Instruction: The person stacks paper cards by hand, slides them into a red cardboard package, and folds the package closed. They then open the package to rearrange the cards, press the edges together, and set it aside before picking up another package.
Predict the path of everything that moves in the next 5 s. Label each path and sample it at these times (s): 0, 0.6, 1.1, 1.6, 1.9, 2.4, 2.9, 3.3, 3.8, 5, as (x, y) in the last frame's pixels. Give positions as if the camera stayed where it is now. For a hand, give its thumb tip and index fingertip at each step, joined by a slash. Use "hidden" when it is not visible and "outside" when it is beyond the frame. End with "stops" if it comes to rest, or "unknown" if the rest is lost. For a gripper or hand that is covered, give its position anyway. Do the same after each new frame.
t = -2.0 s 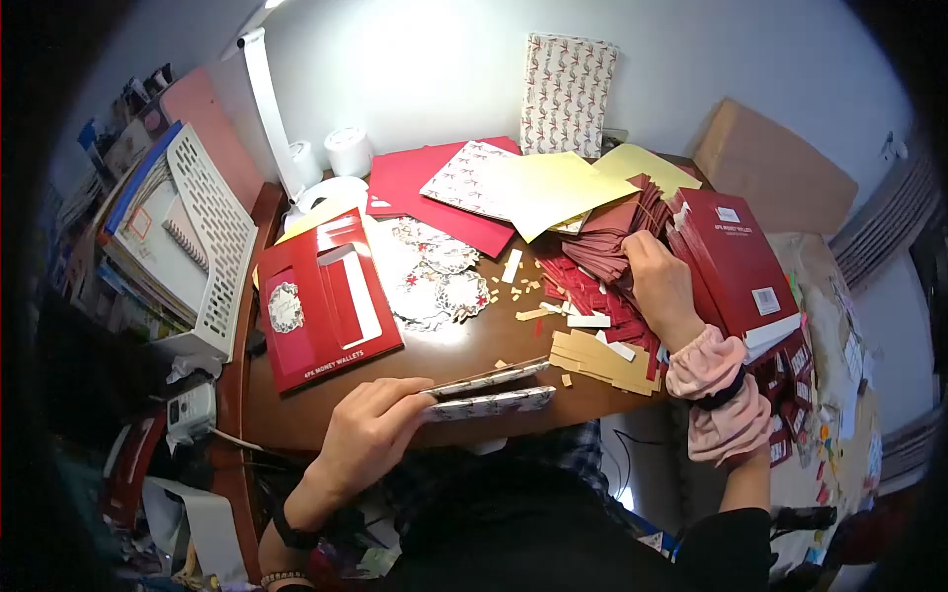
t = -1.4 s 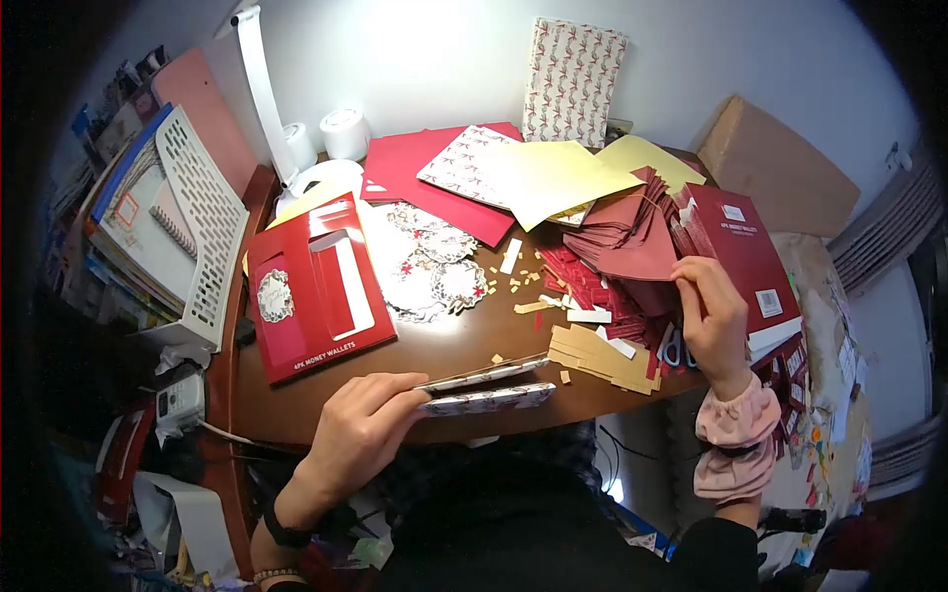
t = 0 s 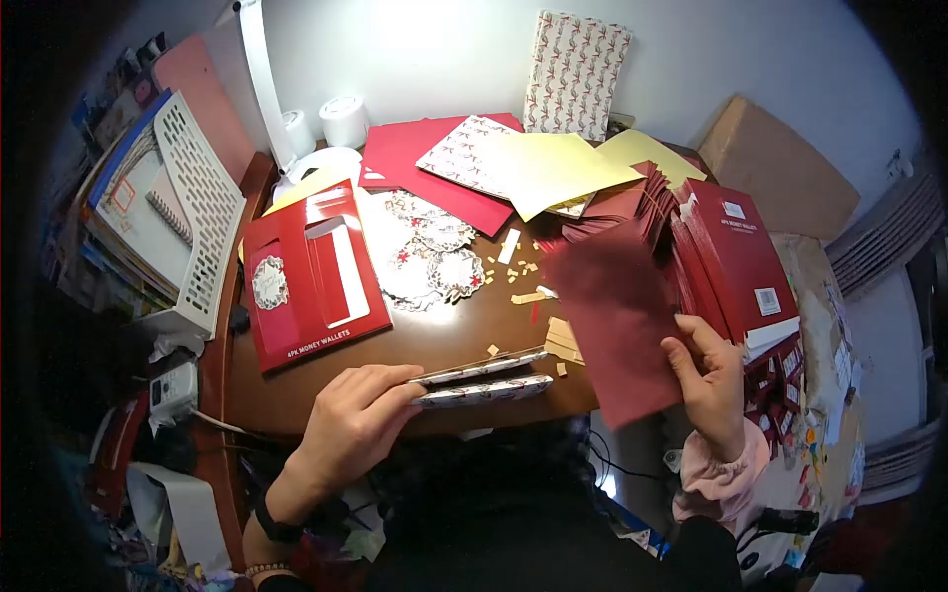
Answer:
stack of patterned paper cards: (474, 383) (460, 386) (454, 398) (462, 388) (457, 384) (459, 385) (445, 391) (459, 391) (483, 353) (620, 295)
dark red envelope: (619, 323) (574, 386) (479, 385) (499, 374) hidden hidden hidden hidden hidden hidden
red cardboard money wallet package with windows: (314, 277) (314, 277) (314, 277) (314, 277) (314, 277) (314, 277) (314, 277) (314, 277) (314, 277) (426, 361)
left hand: (413, 407)/(413, 390) (408, 409)/(411, 392) (405, 409)/(405, 371) (399, 403)/(407, 361) (401, 402)/(412, 365) (405, 403)/(413, 365) (421, 403)/(429, 374) (401, 395)/(408, 372) (367, 362)/(346, 312) (354, 393)/(354, 321)
right hand: (664, 344)/(660, 323) (657, 374)/(642, 356) (552, 387)/(514, 366) (558, 409)/(580, 310) (505, 410)/(534, 319) (484, 411)/(521, 310) (480, 414)/(477, 368) (493, 398)/(483, 382) (527, 384)/(526, 368) (670, 340)/(674, 306)

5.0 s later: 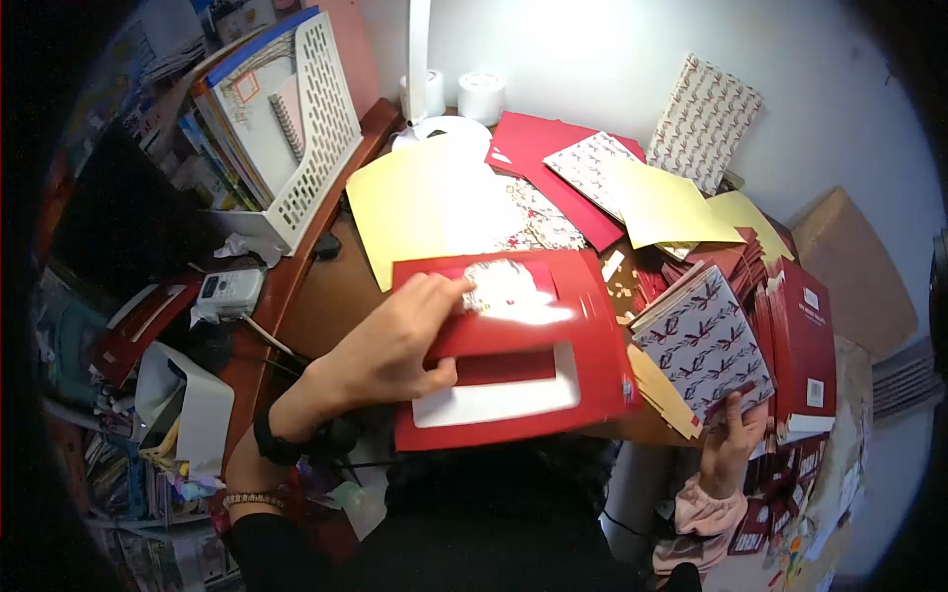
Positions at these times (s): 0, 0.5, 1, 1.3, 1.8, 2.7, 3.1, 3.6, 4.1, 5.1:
stack of patterned paper cards: (701, 343) (669, 408) (649, 415) (640, 408) (617, 403) (597, 406) (594, 413) (591, 415) (571, 417) (508, 411)
red cardboard money wallet package with windows: (508, 348) (506, 361) (506, 360) (509, 363) (511, 372) (508, 367) stops
left hand: (440, 355)/(471, 286) (456, 364)/(485, 328) (462, 364)/(479, 333) (462, 371)/(477, 339) (468, 376)/(475, 348) (468, 371)/(470, 344) (446, 371)/(451, 321) (446, 369)/(457, 341) (452, 370)/(463, 341) (414, 348)/(416, 308)
right hand: (731, 398)/(742, 369) (710, 416)/(710, 392) (688, 400)/(689, 365) (674, 386)/(670, 340) (649, 377)/(641, 333) (629, 393)/(626, 364) (625, 405)/(623, 380) (625, 411)/(624, 388) (604, 418)/(606, 394) (571, 416)/(565, 391)

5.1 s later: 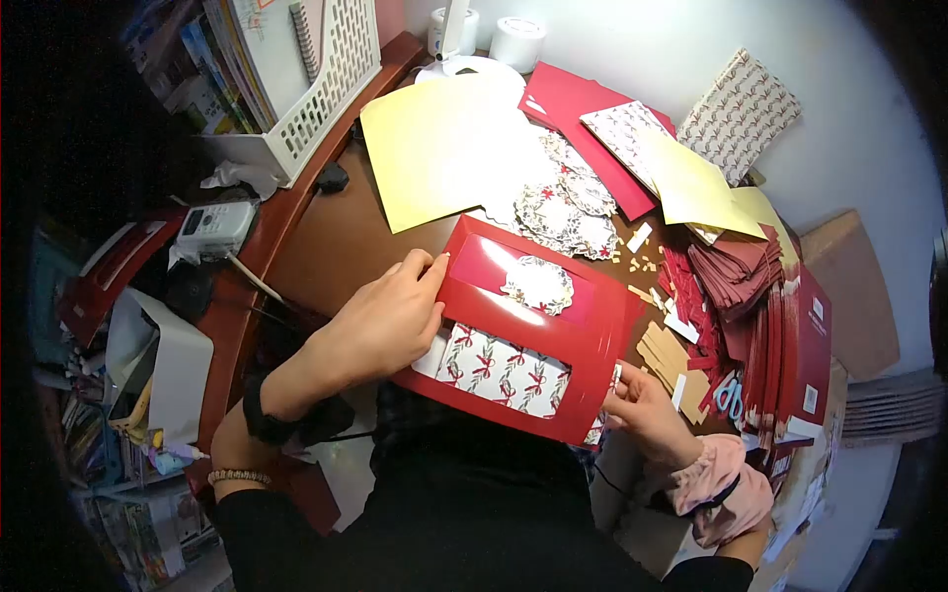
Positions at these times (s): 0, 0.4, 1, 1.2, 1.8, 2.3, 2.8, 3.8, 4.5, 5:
stack of patterned paper cards: (526, 380) (505, 375) (504, 369) (523, 356) (541, 352) (540, 359) (533, 351) (535, 347) (535, 357) (527, 353)
red cardboard money wallet package with windows: (518, 329) (519, 330) (543, 315) (566, 302) (592, 284) (597, 288) (581, 287) (566, 306) (545, 295) (542, 300)
left hand: (434, 303)/(437, 257) (438, 307)/(436, 258) (456, 336)/(447, 232) (487, 329)/(480, 220) (497, 303)/(503, 227) (499, 298)/(508, 235) (473, 252)/(498, 239) (466, 290)/(460, 254) (464, 268)/(474, 260) (479, 316)/(458, 261)
right hand: (594, 392)/(587, 364) (591, 398)/(573, 379) (599, 406)/(585, 374) (621, 401)/(609, 370) (635, 408)/(620, 377) (637, 417)/(620, 358) (637, 402)/(615, 378) (624, 386)/(607, 360) (620, 379)/(602, 356) (607, 375)/(588, 347)

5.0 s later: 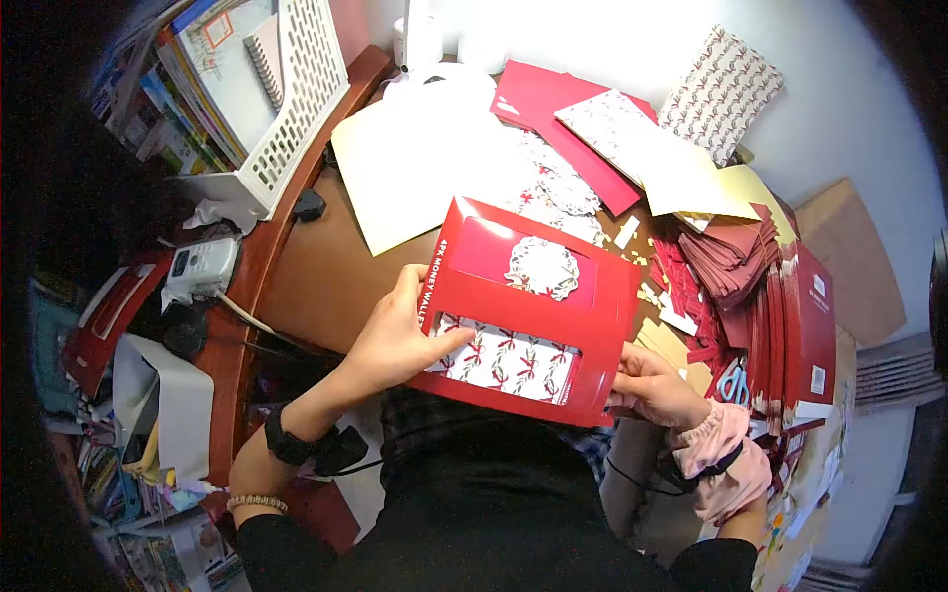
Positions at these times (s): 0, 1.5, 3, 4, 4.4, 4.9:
stack of patterned paper cards: (518, 364) (533, 363) (630, 358) (633, 368) (630, 367) (624, 363)
red cardboard money wallet package with windows: (526, 311) (520, 302) (480, 267) stops
left hand: (464, 333)/(439, 278) (423, 271)/(435, 266) (541, 349)/(542, 324) (523, 344)/(525, 333) (523, 355)/(528, 345) (526, 365)/(530, 343)
right hand: (601, 379)/(580, 352) (606, 374)/(588, 343) (693, 388)/(703, 362) (696, 400)/(704, 389) (693, 399)/(699, 388) (690, 388)/(703, 367)

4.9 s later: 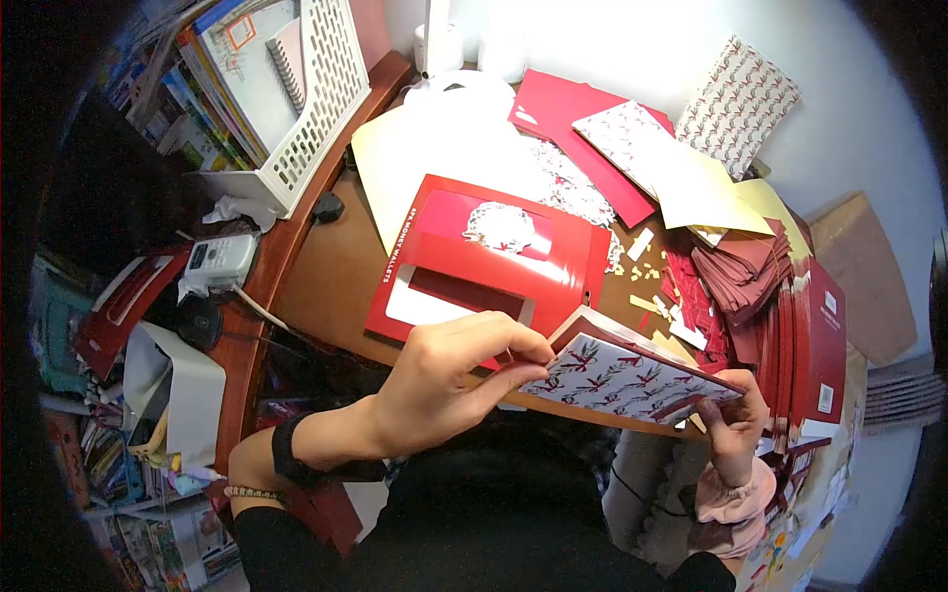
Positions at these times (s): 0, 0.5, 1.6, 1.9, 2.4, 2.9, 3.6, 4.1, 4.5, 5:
stack of patterned paper cards: (630, 374) (644, 353) (661, 339) (642, 347) (624, 364) (603, 365) (597, 362) (608, 357) (607, 358) (596, 349)
red cardboard money wallet package with windows: (490, 272) (490, 272) (490, 272) (490, 272) (490, 281) (491, 295) (483, 299) (477, 305) stops
left hand: (532, 372)/(536, 350) (513, 350)/(519, 341) (493, 303)/(505, 262) (426, 281)/(431, 247) (462, 303)/(476, 268) (463, 298)/(475, 269) (469, 300)/(472, 278) (466, 303)/(468, 289) (470, 305)/(466, 290) (471, 313)/(468, 290)
right hand: (696, 402)/(709, 381) (702, 388)/(715, 363) (706, 383)/(711, 354) (685, 385)/(689, 352) (673, 374)/(670, 339) (659, 356)/(648, 326) (652, 345)/(639, 318) (657, 336)/(649, 312) (655, 333)/(647, 312) (643, 337)/(635, 308)

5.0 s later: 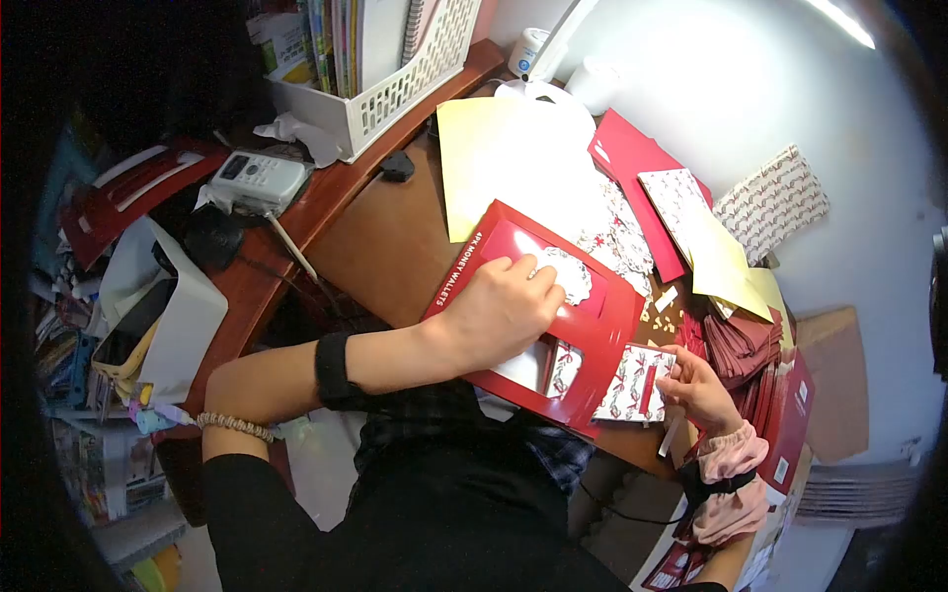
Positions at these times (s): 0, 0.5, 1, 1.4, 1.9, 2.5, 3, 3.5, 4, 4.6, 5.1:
stack of patterned paper cards: (610, 380) (594, 387) (595, 390) (576, 379) (601, 343) (599, 334) (605, 335) (602, 345) (590, 362) (585, 376) (574, 382)
red cardboard money wallet package with windows: (535, 315) (540, 310) (544, 313) (565, 322) (605, 284) (607, 273) (621, 274) (633, 285) (637, 303) (643, 315) (649, 322)
left hand: (527, 320)/(533, 298) (479, 272)/(470, 232) (483, 282)/(460, 256) (500, 291)/(487, 267) (558, 278)/(536, 222) (548, 279)/(538, 205) (560, 287)/(549, 197) (571, 308)/(558, 203) (597, 356)/(590, 228) (588, 348)/(592, 245) (573, 348)/(586, 241)
right hand: (656, 380)/(652, 354) (645, 401)/(643, 377) (644, 405)/(643, 380) (630, 398)/(628, 372) (662, 368)/(659, 336) (692, 375)/(690, 323) (687, 370)/(681, 346) (667, 371)/(667, 342) (666, 388)/(662, 353) (662, 409)/(652, 371) (657, 432)/(651, 373)

